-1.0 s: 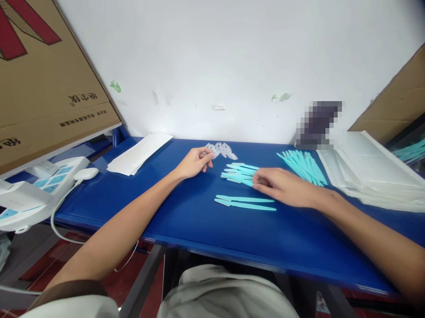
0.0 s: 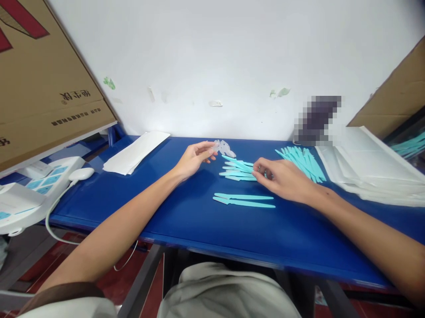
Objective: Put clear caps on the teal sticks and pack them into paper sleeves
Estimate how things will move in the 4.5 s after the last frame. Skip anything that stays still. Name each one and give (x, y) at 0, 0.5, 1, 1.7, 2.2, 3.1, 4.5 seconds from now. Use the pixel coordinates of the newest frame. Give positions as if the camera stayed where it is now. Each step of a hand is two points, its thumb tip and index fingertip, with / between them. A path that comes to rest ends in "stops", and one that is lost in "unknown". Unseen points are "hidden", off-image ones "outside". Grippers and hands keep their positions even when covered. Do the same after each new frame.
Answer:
teal plastic stick: (244, 196) (244, 196) (244, 196) (244, 196) (244, 196) (245, 193) (243, 169)
clear plastic cap: (214, 148) (211, 150) (214, 150) (222, 161) hidden hidden hidden
clear plastic cap: hidden hidden hidden hidden (200, 150) (206, 162) (216, 166)
left hand: (217, 151)/(217, 147) (217, 153)/(213, 147) (213, 155)/(217, 150) (219, 162)/(224, 162) (201, 148)/(199, 163) (202, 162)/(210, 163) (215, 167)/(216, 168)
right hand: (254, 173)/(257, 175) (254, 174)/(256, 175) (255, 171)/(256, 173) (256, 168)/(254, 170) (257, 171)/(259, 175) (255, 197)/(263, 199) (254, 172)/(253, 176)

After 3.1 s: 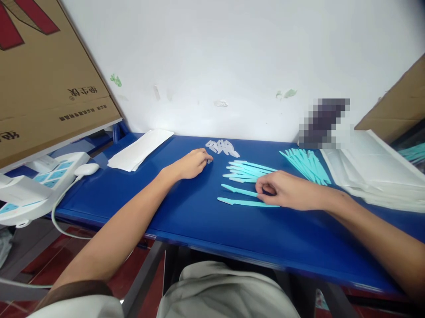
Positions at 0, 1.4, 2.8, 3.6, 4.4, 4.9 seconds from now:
teal plastic stick: (248, 193) (247, 169) hidden hidden hidden hidden
teal plastic stick: (248, 203) (248, 203) (246, 183) (257, 192) hidden hidden
clear plastic cap: (210, 161) (220, 165) hidden hidden hidden hidden
clear plastic cap: hidden (212, 176) (217, 179) (234, 183) hidden hidden
white paper sleeve: (141, 150) (141, 150) (141, 150) (141, 150) (157, 142) (170, 136)
left hand: (206, 161)/(213, 162) (219, 166)/(219, 168) (216, 182)/(213, 180) (237, 182)/(233, 176) unknown
right hand: (258, 198)/(266, 199) (259, 173)/(257, 177) (259, 190)/(262, 193) (259, 178)/(261, 175) (250, 188)/(254, 176) (250, 176)/(249, 179)

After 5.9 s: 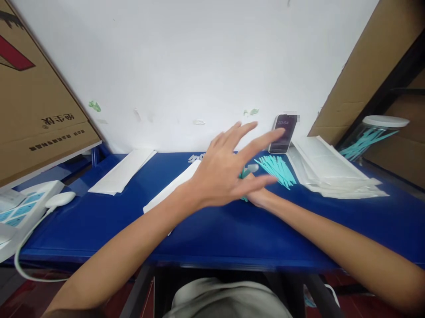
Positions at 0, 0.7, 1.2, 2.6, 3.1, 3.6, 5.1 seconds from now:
bunch of capped teal sticks: (246, 180) (244, 173) (247, 172) (224, 168) hidden hidden hidden
white paper sleeve: (176, 188) (176, 188) (171, 191) (179, 195) (289, 148) (367, 115) (315, 159)
left hand: (274, 178)/(273, 143) (252, 145)/(254, 147) (185, 185)/(177, 162) (187, 185)/(190, 167) (255, 186)/(298, 198) (250, 187)/(252, 195) (206, 172)/(207, 177)
right hand: (219, 177)/(234, 183) (222, 179)/(237, 181) (229, 172)/(239, 175) (215, 169)/(198, 154) unknown

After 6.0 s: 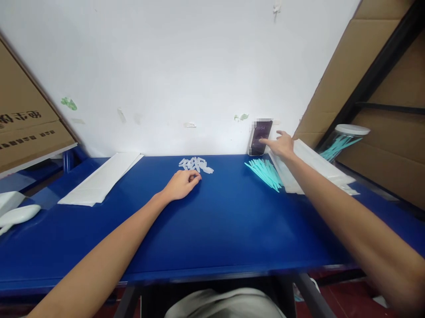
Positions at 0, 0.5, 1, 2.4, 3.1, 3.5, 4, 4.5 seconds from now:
bunch of uncapped teal sticks: hidden hidden (261, 176) (223, 197) (222, 196) (222, 198) stops
left hand: (201, 177)/(201, 182) (200, 177)/(201, 182) (200, 178)/(201, 182) (194, 182)/(194, 182) (208, 207)/(217, 191) (207, 209)/(214, 188) (206, 212)/(212, 189) (205, 209)/(211, 186)
right hand: (260, 139)/(276, 131) (258, 166)/(272, 168) (247, 166)/(262, 175) (225, 193)/(226, 194) (224, 199)/(219, 186) (222, 199)/(216, 189) (222, 208)/(214, 202) (225, 197)/(220, 193)

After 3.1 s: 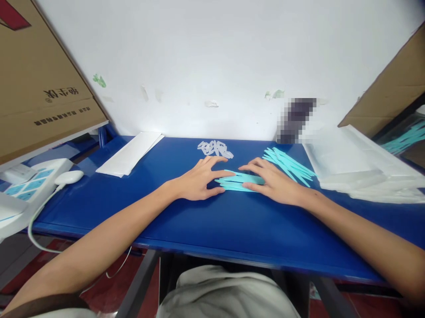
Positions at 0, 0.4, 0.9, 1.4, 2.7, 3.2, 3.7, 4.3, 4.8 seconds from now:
teal plastic stick: hidden hidden hidden hidden (286, 167) (255, 173) stops
left hand: (225, 190)/(236, 176) (225, 193)/(234, 172) (223, 195)/(231, 174) (222, 193)/(230, 170) (224, 193)/(233, 172) (228, 196)/(231, 194) (226, 204)/(235, 198) (227, 201)/(235, 187) (228, 194)/(235, 178)
right hand: (244, 185)/(238, 171) (242, 184)/(235, 174) (241, 193)/(232, 187) (245, 183)/(239, 178) (280, 166)/(284, 168) (253, 172)/(255, 174) (250, 173)/(251, 175) (253, 171)/(253, 174) (254, 172)/(253, 174)

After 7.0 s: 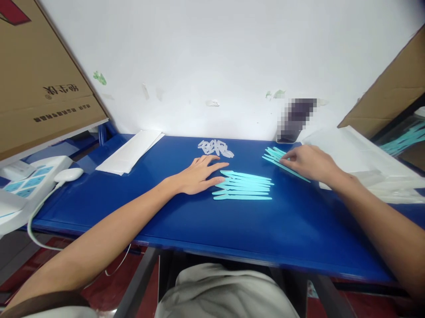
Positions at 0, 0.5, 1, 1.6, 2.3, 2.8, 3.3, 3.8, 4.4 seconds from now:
teal plastic stick: (286, 167) (256, 168) (252, 172) (259, 169) (255, 163) (254, 158) (255, 157) (253, 163) (251, 160)
clear plastic cap: hidden hidden (222, 156) (214, 164) (217, 151) (220, 176) (221, 175) (222, 159) (229, 157)
left hand: (224, 179)/(230, 166) (213, 160)/(215, 157) (219, 159)/(224, 156) (214, 163)/(219, 161) (221, 150)/(216, 150) (219, 163)/(219, 164) (219, 175)/(219, 175) (221, 163)/(222, 158) (228, 162)/(230, 158)
right hand: (282, 161)/(282, 162) (254, 167)/(255, 169) (252, 170)/(255, 173) (260, 170)/(264, 175) (255, 165)/(261, 171) (258, 159)/(258, 163) (260, 158)/(258, 161) (253, 165)/(248, 164) (250, 163)/(245, 162)

